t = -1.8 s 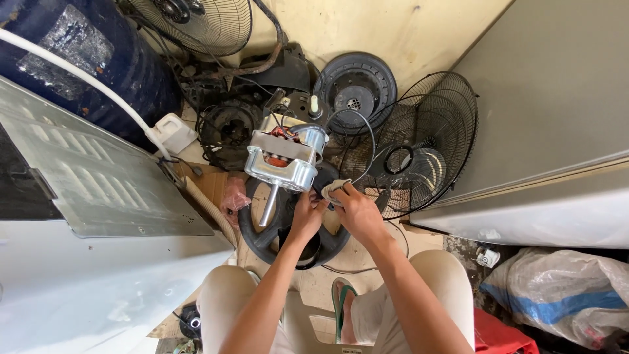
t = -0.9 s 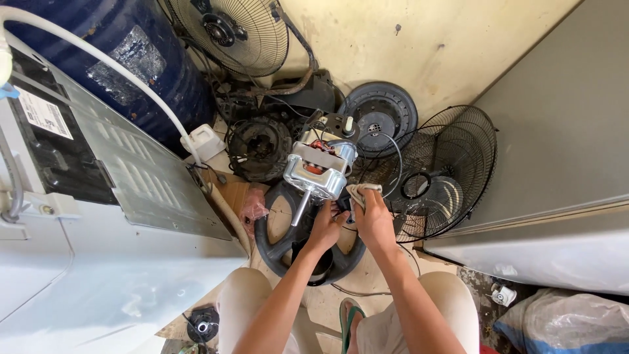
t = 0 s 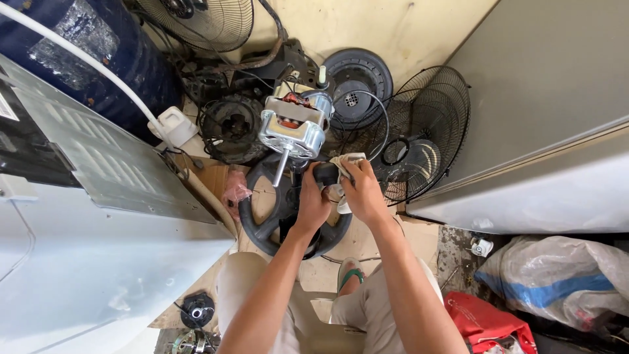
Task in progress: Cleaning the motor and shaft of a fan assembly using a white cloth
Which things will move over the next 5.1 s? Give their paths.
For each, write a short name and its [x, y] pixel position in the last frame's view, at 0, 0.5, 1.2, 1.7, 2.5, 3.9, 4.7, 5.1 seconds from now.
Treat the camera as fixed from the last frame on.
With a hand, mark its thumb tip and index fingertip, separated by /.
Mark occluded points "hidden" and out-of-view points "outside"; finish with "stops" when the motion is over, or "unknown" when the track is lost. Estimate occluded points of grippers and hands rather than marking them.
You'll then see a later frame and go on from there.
white cloth: [346, 165] [334, 187] [329, 169] [316, 179] [310, 196] [325, 177] [346, 166] [319, 179]
black fan switch box: [326, 174] [314, 192] [305, 198] [298, 196] [293, 205] [311, 196] [318, 194] [307, 195]
left hand: [328, 185]/[317, 159] [331, 203]/[312, 181] [315, 213]/[300, 191] [306, 216]/[293, 187] [286, 196]/[293, 191] [309, 193]/[309, 182] [325, 202]/[309, 189] [321, 205]/[300, 182]
right hand: [344, 178]/[342, 163] [335, 184]/[330, 175] [330, 175]/[325, 165] [307, 186]/[309, 170] [307, 214]/[306, 185] [328, 199]/[323, 168] [353, 177]/[346, 161] [328, 188]/[315, 180]

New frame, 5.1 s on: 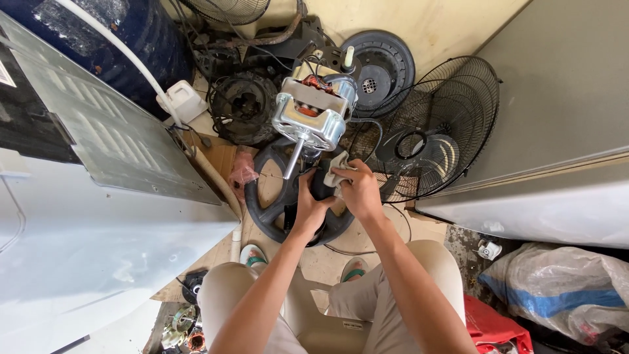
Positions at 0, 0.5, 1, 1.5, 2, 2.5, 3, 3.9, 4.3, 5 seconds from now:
white cloth: [337, 168] [328, 167] [331, 164] [337, 163] [335, 170] [336, 173] [324, 181] [337, 165] [330, 185] [352, 160]
black fan switch box: [321, 184] [318, 187] [322, 188] [325, 189] [320, 191] [319, 190] [316, 195] [325, 184] [327, 196] [335, 177]
left hand: [335, 195]/[314, 169] [324, 198]/[316, 170] [325, 205]/[320, 177] [325, 210]/[321, 179] [326, 198]/[322, 175] [313, 186]/[315, 178] [307, 181]/[318, 176] [316, 175]/[323, 172] stops
right hand: [346, 179]/[332, 169] [339, 175]/[326, 171] [340, 175]/[330, 165] [346, 174]/[337, 167] [342, 187]/[330, 169] [338, 191]/[335, 173] [326, 195]/[323, 179] [339, 179]/[333, 159] [330, 199]/[329, 177] [341, 160]/[355, 162]

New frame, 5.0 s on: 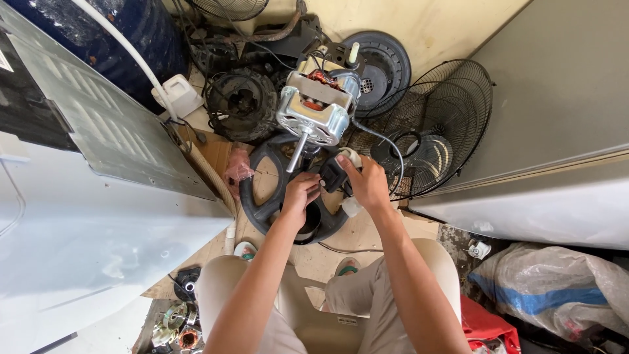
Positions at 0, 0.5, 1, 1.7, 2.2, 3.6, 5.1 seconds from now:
white cloth: [350, 158] [358, 149] [338, 178] [341, 164] [353, 156] [323, 163] [321, 179]
pedestal fan with exposed motor: [316, 102] [316, 102] [316, 102] [316, 102] [316, 102] [310, 105] [359, 104]
left hand: [312, 175]/[316, 176] [326, 173]/[330, 175] [313, 177]/[318, 176] [322, 170]/[316, 170] [326, 175]/[324, 171] [321, 185]/[317, 186] [340, 156]/[338, 147]
right hand: [338, 158]/[352, 160] [355, 146]/[363, 143] [334, 199]/[333, 176] [337, 189]/[336, 159] [353, 178]/[347, 148] [314, 179]/[321, 148] [327, 192]/[326, 172]

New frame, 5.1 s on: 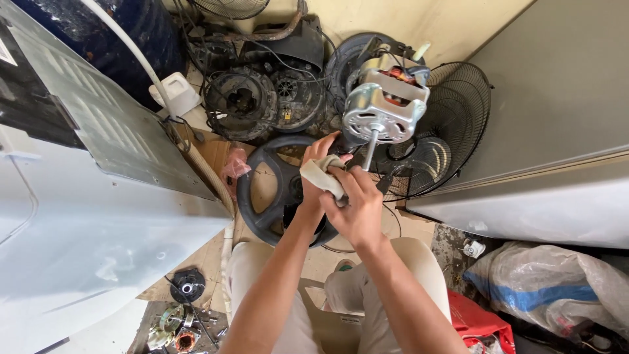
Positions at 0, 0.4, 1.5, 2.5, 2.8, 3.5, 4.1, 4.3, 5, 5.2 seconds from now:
white cloth: [322, 176] [366, 150] [398, 124] [416, 149] [402, 124] [422, 102] [387, 157] [380, 170] [409, 164] [424, 153]
pedestal fan with exposed motor: [387, 98] [435, 101] [469, 93] [510, 96] [526, 99] [510, 93] [508, 94] [505, 97] [485, 93] [487, 93]
left hand: [339, 153]/[337, 144] [365, 159]/[361, 146] [391, 158]/[385, 133] [407, 158]/[403, 130] [404, 165]/[407, 140] [399, 158]/[403, 141] [396, 163]/[396, 145] [405, 157]/[403, 134] [400, 160]/[392, 132] [399, 159]/[393, 132]
right hand: [328, 189]/[328, 169] [366, 172]/[370, 140] [394, 146]/[415, 106] [419, 163]/[426, 134] [412, 147]/[401, 133] [410, 133]/[415, 124] [421, 132]/[422, 120] [396, 182]/[397, 180] [425, 153]/[432, 135] [431, 149]/[442, 153]

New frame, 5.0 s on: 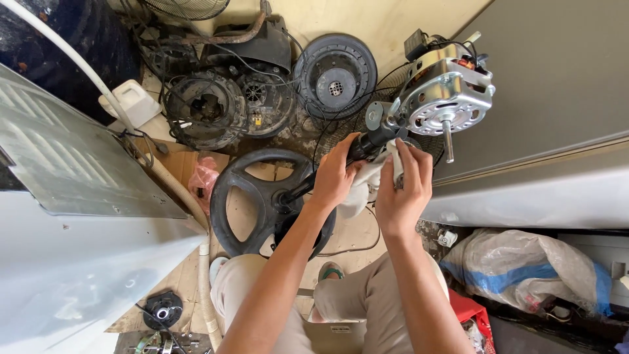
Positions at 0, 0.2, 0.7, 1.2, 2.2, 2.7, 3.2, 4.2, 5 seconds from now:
white cloth: [378, 169] [392, 156] [366, 158] [368, 155] [366, 153] [347, 140] [334, 118] [322, 118] [325, 131]
pedestal fan with exposed motor: [446, 90] [448, 90] [444, 90] [438, 93] [431, 79] [428, 84] [422, 79] [391, 87] [391, 90]
left hand: [369, 161]/[359, 132] [368, 159]/[360, 132] [362, 159]/[358, 132] [352, 159]/[354, 132] [351, 148]/[353, 126] [365, 145]/[355, 121] [340, 116]/[340, 104] [318, 114]/[315, 102] [337, 131]/[342, 116]
right hand: [393, 156]/[399, 138] [399, 152]/[410, 157] [364, 165]/[383, 151] [375, 150]/[382, 156] [391, 153]/[401, 145] [354, 127]/[379, 112] [355, 125]/[372, 115] [333, 135]/[362, 111] [333, 140]/[363, 114]

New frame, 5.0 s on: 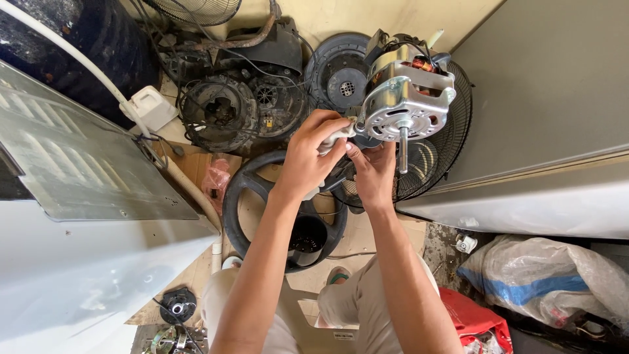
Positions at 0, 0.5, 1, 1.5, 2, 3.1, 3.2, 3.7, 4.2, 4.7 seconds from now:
white cloth: [335, 138] [348, 142] [328, 147] [332, 139] [346, 130] [318, 150] [319, 150] [325, 147] [318, 148] [312, 151]
pedestal fan with exposed motor: [407, 93] [412, 91] [391, 98] [400, 95] [408, 91] [373, 101] [376, 99] [375, 95] [367, 97] [362, 100]
left hand: [348, 137]/[352, 123] [355, 141]/[360, 131] [341, 137]/[338, 125] [348, 136]/[339, 118] [351, 140]/[355, 136] [327, 139]/[312, 141] [328, 141]/[313, 149] [332, 140]/[308, 139] [319, 138]/[306, 153] [315, 143]/[292, 157]
right hand: [346, 145]/[378, 118] [356, 143]/[386, 118] [337, 151]/[365, 125] [345, 145]/[377, 117] [351, 144]/[383, 117] [321, 147]/[349, 128] [323, 146]/[350, 130] [330, 148]/[351, 128] [324, 146]/[340, 135] [320, 147]/[343, 130]

